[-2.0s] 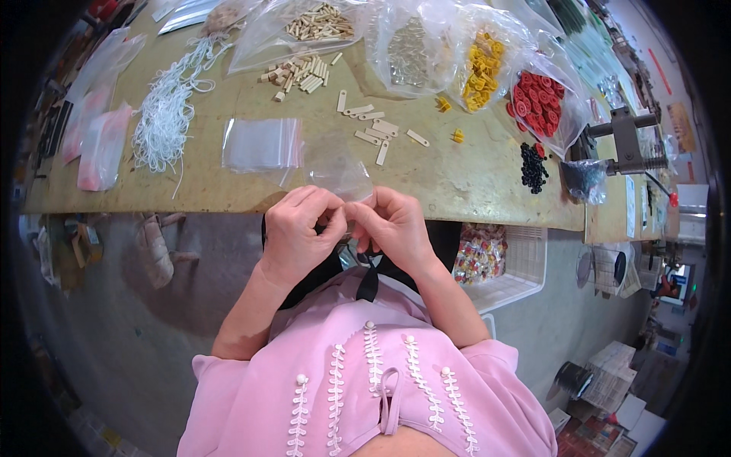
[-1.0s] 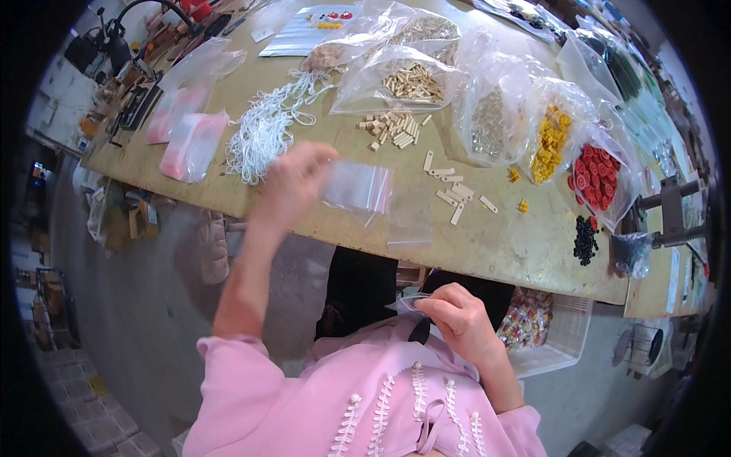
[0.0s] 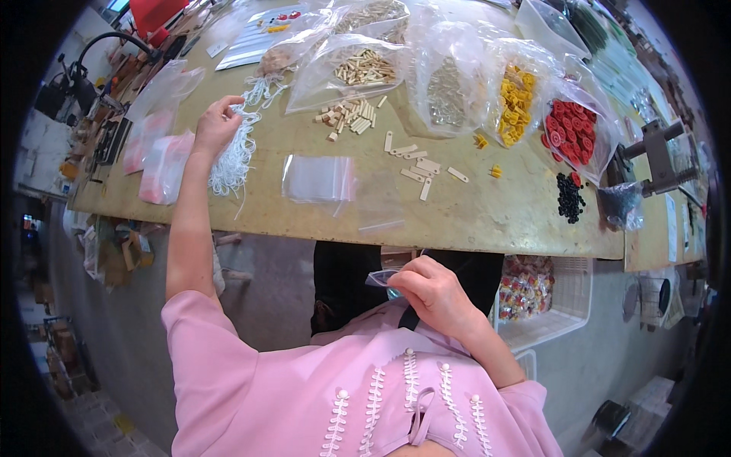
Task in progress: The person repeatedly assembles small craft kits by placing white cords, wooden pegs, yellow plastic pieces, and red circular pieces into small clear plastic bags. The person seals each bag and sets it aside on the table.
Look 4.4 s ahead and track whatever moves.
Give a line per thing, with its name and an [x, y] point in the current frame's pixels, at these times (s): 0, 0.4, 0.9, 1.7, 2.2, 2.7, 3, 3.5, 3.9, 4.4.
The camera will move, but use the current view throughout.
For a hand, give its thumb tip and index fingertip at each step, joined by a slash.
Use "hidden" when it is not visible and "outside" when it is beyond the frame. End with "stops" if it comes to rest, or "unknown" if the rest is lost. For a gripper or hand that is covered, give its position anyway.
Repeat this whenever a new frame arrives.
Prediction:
small clear zip bag: [383, 279] [383, 263] [393, 245] [374, 266] [381, 268] [386, 246] [389, 249] [389, 263] [399, 244] [396, 249]
white cord: [239, 110] [248, 102] [397, 241] [387, 259] [381, 268] [385, 245] hidden hidden hidden hidden
short wooden pegs: hidden hidden hidden hidden [325, 116] [371, 211] [385, 247] [393, 265] hidden hidden
thin wooden sticks: hidden hidden hidden hidden hidden hidden hidden [343, 112] [374, 165] hidden
left hand: [232, 117]/[238, 103] [235, 98]/[240, 93] [381, 239]/[385, 234] [372, 290]/[375, 279] [317, 121]/[315, 112] [360, 205]/[362, 198] [382, 255]/[393, 239] [342, 114]/[340, 107] [365, 171]/[368, 166] [373, 145]/[368, 138]
right hand: [401, 290]/[395, 282] [403, 277]/[400, 269] [396, 264]/[388, 251] [392, 291]/[383, 282] [403, 278]/[399, 271] [401, 268]/[399, 257] [396, 272]/[394, 258] [405, 282]/[402, 274] [415, 269]/[411, 258] [416, 271]/[412, 261]

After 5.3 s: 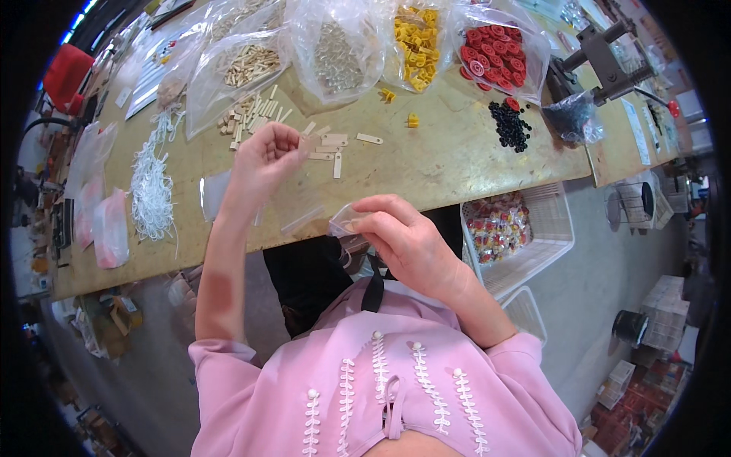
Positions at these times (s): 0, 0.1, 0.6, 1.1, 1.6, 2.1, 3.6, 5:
small clear zip bag: [345, 222] [343, 218] [352, 215] [367, 236] [390, 200] [383, 207] [419, 195] [441, 187]
flat wooden strip with hole: [311, 142] [323, 155] hidden hidden hidden hidden hidden hidden
small clear plastic piece: hidden hidden hidden [343, 78] [379, 159] [381, 202] hidden hidden
yellow plastic piece: [412, 120] [412, 120] [412, 120] [412, 120] [412, 120] [412, 120] [412, 194] [431, 194]
yellow plastic piece: [387, 95] [387, 95] [387, 95] [387, 95] [387, 95] [387, 95] hidden [432, 113]
left hand: [305, 151]/[300, 147] [317, 170]/[310, 161] [314, 158]/[314, 148] [342, 86]/[341, 77] [367, 161]/[375, 146] [370, 171]/[378, 157] [418, 161]/[418, 150] [424, 112]/[428, 109]
right hand: [372, 240]/[365, 228] [371, 235]/[362, 223] [381, 239]/[369, 224] [391, 246]/[385, 238] [413, 223]/[405, 208] [406, 231]/[392, 214] [433, 220]/[427, 205] [450, 211]/[450, 199]

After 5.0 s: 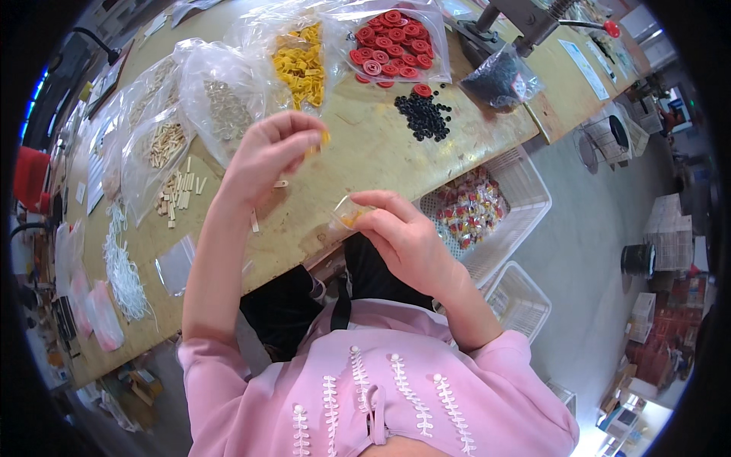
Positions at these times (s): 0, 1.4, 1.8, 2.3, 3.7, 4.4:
small clear zip bag: [348, 214] [399, 194] [392, 192] [391, 191] [389, 214] [385, 200]
yellow plastic piece: [352, 217] [398, 198] [389, 197] [391, 196] hidden hidden
yellow plastic piece: [323, 138] [413, 190] [405, 189] [402, 189] hidden hidden
red plastic discs: hidden [360, 68] [360, 69] [360, 64] [390, 213] [390, 198]
small black rings: hidden hidden hidden hidden [403, 132] [347, 141]
left hand: [314, 141]/[321, 134] [360, 70]/[357, 56] [364, 70]/[353, 58] [369, 70]/[365, 54] [406, 140]/[398, 132] [349, 143]/[350, 134]
right hand: [367, 233]/[360, 223] [410, 216]/[410, 204] [401, 212]/[401, 203] [405, 213]/[406, 202] [399, 234]/[397, 224] [401, 218]/[395, 206]

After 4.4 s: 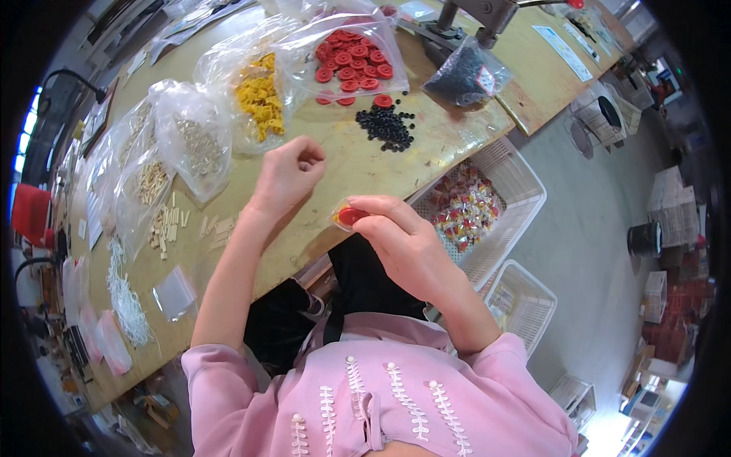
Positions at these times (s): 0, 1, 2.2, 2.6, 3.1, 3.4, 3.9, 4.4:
small clear zip bag: [347, 217] [275, 289] [439, 230] hidden hidden hidden hidden hidden
small clear zip bag: hidden hidden [221, 282] [235, 292] [270, 302] [267, 298] [267, 311] [252, 318]
red plastic discs: [352, 215] [277, 291] hidden hidden hidden hidden hidden hidden
left hand: [319, 163]/[318, 154] [264, 282]/[267, 277] [229, 301]/[219, 297] [248, 308]/[239, 303] [267, 313]/[259, 308] [266, 313]/[256, 309] [256, 316]/[249, 314] [262, 340]/[255, 342]
right hand: [366, 234]/[357, 222] [286, 275]/[283, 265] [450, 224]/[447, 217] [333, 298]/[327, 294] [269, 301]/[272, 310] [269, 299]/[272, 307] [269, 310]/[280, 316] [273, 332]/[253, 333]

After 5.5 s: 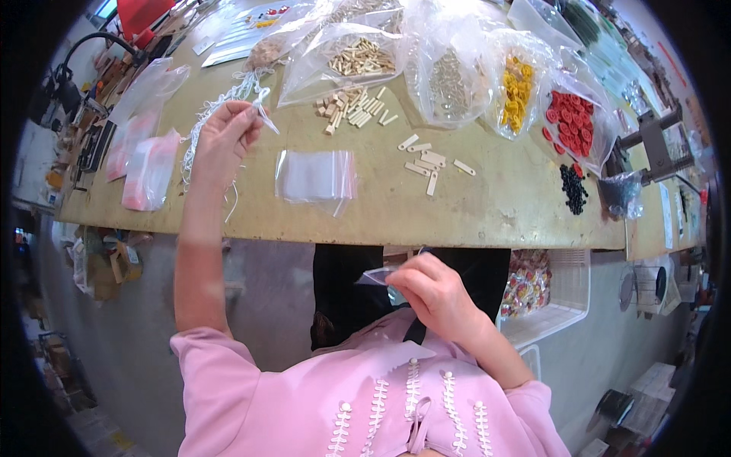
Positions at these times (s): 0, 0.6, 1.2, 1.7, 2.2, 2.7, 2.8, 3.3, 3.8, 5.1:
small clear zip bag: [376, 276] [394, 262] [394, 273] [393, 272] [391, 253] [394, 256] [391, 259] [405, 249] [417, 256] [422, 244]
white cord: [263, 111] [391, 256] [393, 273] [392, 271] [389, 252] hidden hidden hidden hidden hidden
short wooden pegs: hidden hidden hidden [308, 115] [392, 231] [399, 254] [396, 257] [408, 247] hidden hidden
thin wooden sticks: hidden hidden hidden [345, 132] [345, 132] [345, 132] [334, 128] [421, 239] hidden hidden
flat wooden strip with hole: [408, 142] [408, 142] [408, 142] [408, 142] [408, 142] [408, 142] [408, 142] [408, 142] [407, 143] [436, 220]
left hand: [249, 108]/[252, 107] [375, 274]/[391, 263] [347, 182]/[342, 164] [308, 117]/[306, 109] [376, 229]/[385, 214] [348, 159]/[345, 154] [333, 135]/[323, 132] [398, 233]/[395, 224] [399, 143]/[389, 134] [431, 201]/[430, 193]
right hand: [401, 289]/[394, 281] [407, 283]/[400, 271] [413, 287]/[410, 277] [414, 283]/[412, 276] [414, 274]/[408, 259] [412, 279]/[409, 268] [412, 277]/[407, 271] [421, 271]/[417, 257] [432, 275]/[431, 264] [440, 257]/[441, 247]

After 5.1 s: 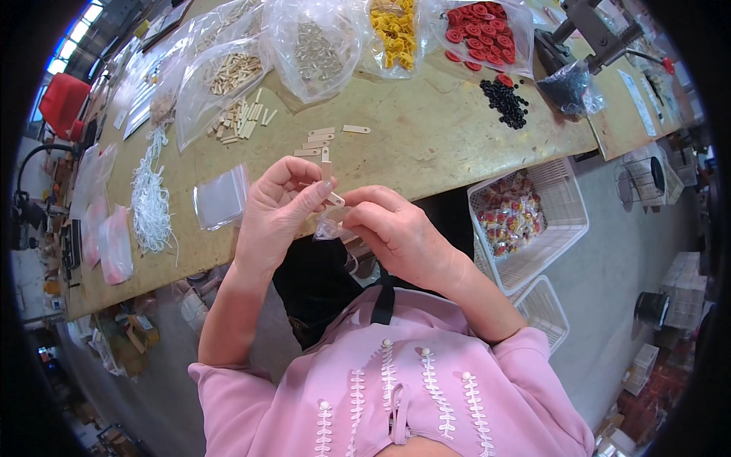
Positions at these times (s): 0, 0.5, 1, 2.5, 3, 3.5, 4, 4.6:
small clear zip bag: [331, 225] [345, 227] [358, 234] [367, 245] [356, 219] [347, 235] [360, 227] [379, 217]
flat wooden strip with hole: [332, 198] [310, 191] [294, 197] [309, 160] [303, 175] [338, 224] hidden hidden
left hand: [320, 181]/[319, 173] [300, 184]/[297, 181] [275, 202]/[272, 195] [299, 161]/[294, 156] [296, 179]/[290, 179] [339, 230]/[334, 222] [311, 78]/[311, 70] [321, 73]/[324, 65]
right hand: [358, 232]/[351, 222] [369, 236]/[364, 228] [382, 245]/[380, 237] [391, 256]/[388, 249] [380, 216]/[377, 210] [365, 251]/[358, 235] [385, 242]/[379, 231] [402, 233]/[399, 223]

